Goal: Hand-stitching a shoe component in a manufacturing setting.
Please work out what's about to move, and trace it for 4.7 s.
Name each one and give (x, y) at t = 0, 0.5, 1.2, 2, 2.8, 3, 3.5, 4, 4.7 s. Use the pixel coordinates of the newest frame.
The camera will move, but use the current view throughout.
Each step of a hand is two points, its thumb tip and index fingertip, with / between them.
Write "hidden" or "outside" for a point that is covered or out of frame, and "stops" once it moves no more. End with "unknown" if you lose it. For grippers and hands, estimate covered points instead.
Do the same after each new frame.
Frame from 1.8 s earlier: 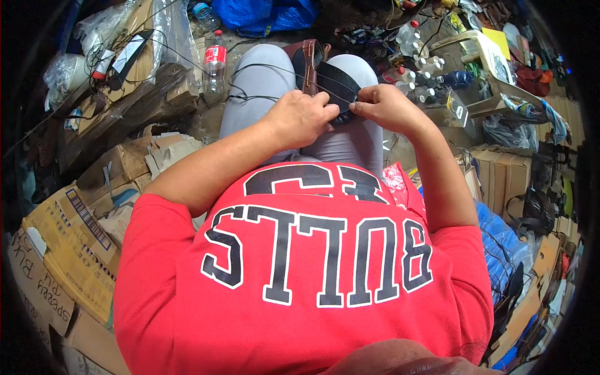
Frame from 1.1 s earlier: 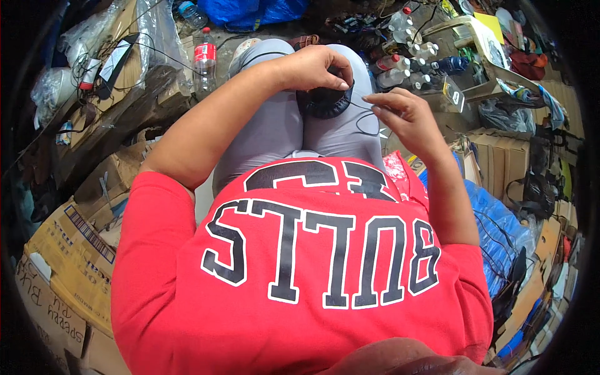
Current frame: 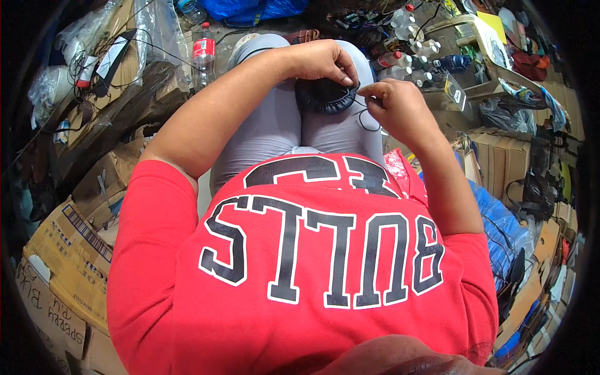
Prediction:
steel sewing needle: (357, 91) (354, 90) (346, 97) (347, 93) (348, 95) (348, 95) (344, 92) hidden hidden
steel sewing needle: hidden hidden (327, 97) (337, 91) (337, 93) (337, 91) (339, 92) (358, 91) (396, 70)
left hand: (349, 86)/(354, 85) (342, 88)/(354, 85) (305, 93)/(316, 87) (315, 88)/(328, 85) (313, 92)/(328, 90) (314, 91)/(328, 87) (333, 92)/(335, 85) (324, 90)/(326, 86) (329, 89)/(330, 85)
right hand: (372, 100)/(363, 93) (370, 102)/(359, 93) (360, 116)/(352, 100) (365, 101)/(351, 95) (359, 107)/(351, 95) (358, 106)/(350, 93) (350, 95)/(351, 92) (357, 98)/(354, 82) (399, 79)/(400, 75)

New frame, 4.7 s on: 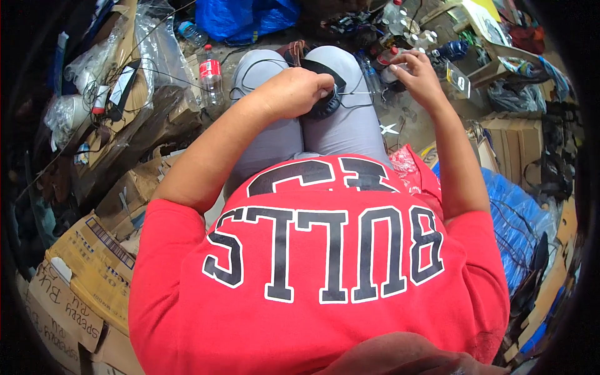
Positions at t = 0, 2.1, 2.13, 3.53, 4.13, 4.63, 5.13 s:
black sandal with brown strap: (323, 87) (315, 92) (315, 92) (310, 85) (310, 85) (318, 95) (318, 92)
long black thread: (356, 105) (360, 95) (360, 95) (348, 95) (349, 98) (359, 111) (353, 100)
steel sewing needle: (385, 62) (348, 84) (348, 84) hidden hidden (345, 89) (349, 92)
left hand: (321, 91)/(322, 87) (328, 85)/(332, 78) (328, 86)/(331, 80) (205, 76)/(202, 90) (164, 48)/(178, 54) (337, 86)/(333, 77) (334, 84)/(340, 82)
right hand: (389, 70)/(390, 66) (356, 88)/(352, 81) (355, 89)/(351, 82) (512, 122)/(502, 103) (473, 141)/(462, 137) (345, 98)/(360, 103) (367, 100)/(360, 93)

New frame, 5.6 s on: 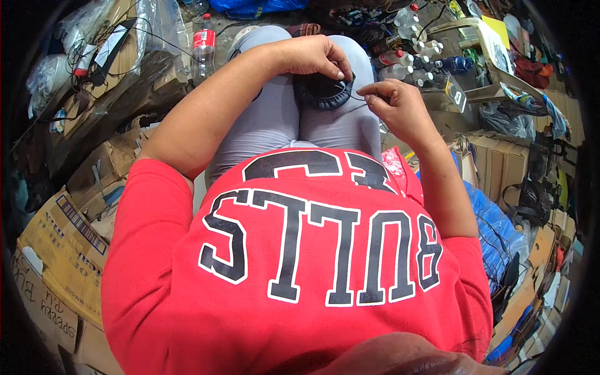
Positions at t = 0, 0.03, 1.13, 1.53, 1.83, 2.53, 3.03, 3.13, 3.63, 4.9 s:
black sandal with brown strap: (323, 83) (323, 84) (325, 80) (326, 79) (328, 80) (328, 83) (331, 78) (335, 80) (338, 80) (332, 79)
long black thread: (359, 100) (359, 100) (360, 105) (356, 111) (358, 105) (360, 103) (252, 61) (255, 60) (364, 102) (360, 104)
steel sewing needle: hidden hidden hidden (316, 88) (333, 85) (337, 86) (334, 77) (338, 79) (359, 85) hidden
steel sewing needle: (355, 92) (355, 92) (340, 86) (345, 91) (346, 89) (346, 88) (347, 82) (347, 83) (333, 81) hidden
left hand: (343, 80)/(348, 80) (343, 79)/(348, 80) (327, 63)/(341, 60) (299, 82)/(310, 76) (317, 84)/(327, 79) (322, 85)/(334, 81) (328, 84)/(330, 76) (332, 84)/(335, 77) (318, 79)/(319, 74) (210, 49)/(211, 48)
right hand: (371, 98)/(363, 91) (371, 99)/(364, 92) (356, 95)/(355, 87) (359, 108)/(352, 95) (361, 96)/(351, 88) (357, 99)/(347, 88) (350, 89)/(347, 82) (350, 90)/(348, 85) (365, 93)/(367, 92) (418, 101)/(419, 103)

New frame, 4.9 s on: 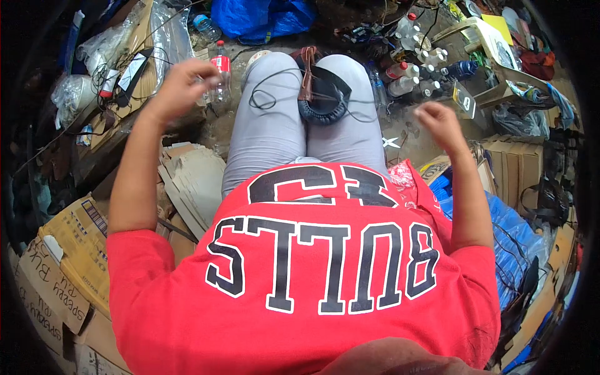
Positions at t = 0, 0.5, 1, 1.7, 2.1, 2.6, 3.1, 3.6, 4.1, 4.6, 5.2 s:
long black thread: (358, 117) (353, 104) (364, 96) (361, 110) (359, 114) (360, 117) (194, 78) (363, 106) (363, 100) (366, 105) (364, 113)
left hand: (218, 77)/(219, 75) (248, 105)/(243, 95) unknown
right hand: (419, 108)/(420, 111) (396, 114)/(389, 114) (473, 160)/(474, 157) (353, 103)/(351, 96) (355, 109)/(354, 103) (353, 111)/(352, 103) (361, 107)/(353, 107) (374, 98)/(364, 109) (411, 68)/(406, 82) (433, 106)/(435, 92) (337, 102)/(346, 102)

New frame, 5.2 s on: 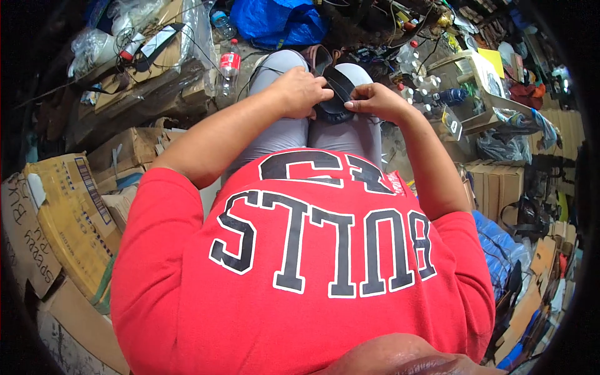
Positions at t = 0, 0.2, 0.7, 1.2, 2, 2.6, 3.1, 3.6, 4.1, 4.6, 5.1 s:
black sandal with brown strap: (332, 90) (337, 73) (350, 83) (345, 77) (345, 86) (340, 98) (340, 97) (340, 98) (340, 98) (339, 98) (343, 88)
long black thread: (367, 119) (348, 87) (356, 96) (351, 88) (290, 58) (369, 117) (369, 118) (370, 119) (370, 121) (367, 125) (290, 61)
steel sewing needle: hidden hidden hidden hidden hidden (365, 102) (364, 107) (363, 108) (362, 106) (353, 104) (357, 107)
left hand: (310, 114)/(322, 97) (322, 109)/(328, 90) (323, 95)/(321, 79) (331, 99)/(336, 79) (336, 125)/(341, 112) (357, 96)/(359, 92) (354, 97)/(359, 97) (355, 98)/(360, 98) (352, 102)/(360, 101) (346, 89)/(357, 86) (329, 101)/(335, 98)
right hand: (346, 106)/(352, 107) (363, 102)/(371, 113) (376, 108)/(377, 117) (362, 100)/(363, 109) (366, 112)/(375, 119) (376, 113)/(372, 106) (376, 114)/(370, 108) (373, 113)/(369, 108) (374, 112)/(368, 106) (365, 111)/(362, 105) (367, 123)/(360, 110)

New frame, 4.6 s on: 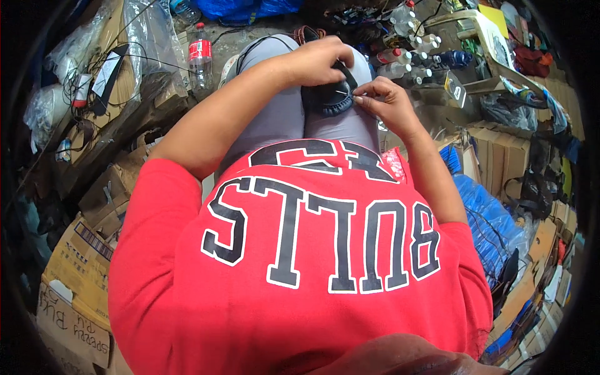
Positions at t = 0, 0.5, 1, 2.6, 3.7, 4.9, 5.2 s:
black sandal with brown strap: (327, 89) (326, 80) (325, 82) (321, 78) stops
long black thread: (363, 117) (262, 55) (260, 52) (364, 109) (269, 52) (349, 88) (360, 103)
steel sewing needle: hidden (331, 96) (338, 94) (357, 93) hidden hidden hidden
left hand: (334, 76)/(348, 70) (315, 96)/(322, 92) (319, 92)/(330, 90) (329, 92)/(326, 88) (324, 92)/(325, 89) unknown
right hand: (359, 101)/(355, 93) (362, 116)/(354, 101) (368, 105)/(355, 96) (361, 97)/(364, 96) (361, 100)/(358, 100) (484, 168)/(486, 168) (415, 115)/(408, 100)

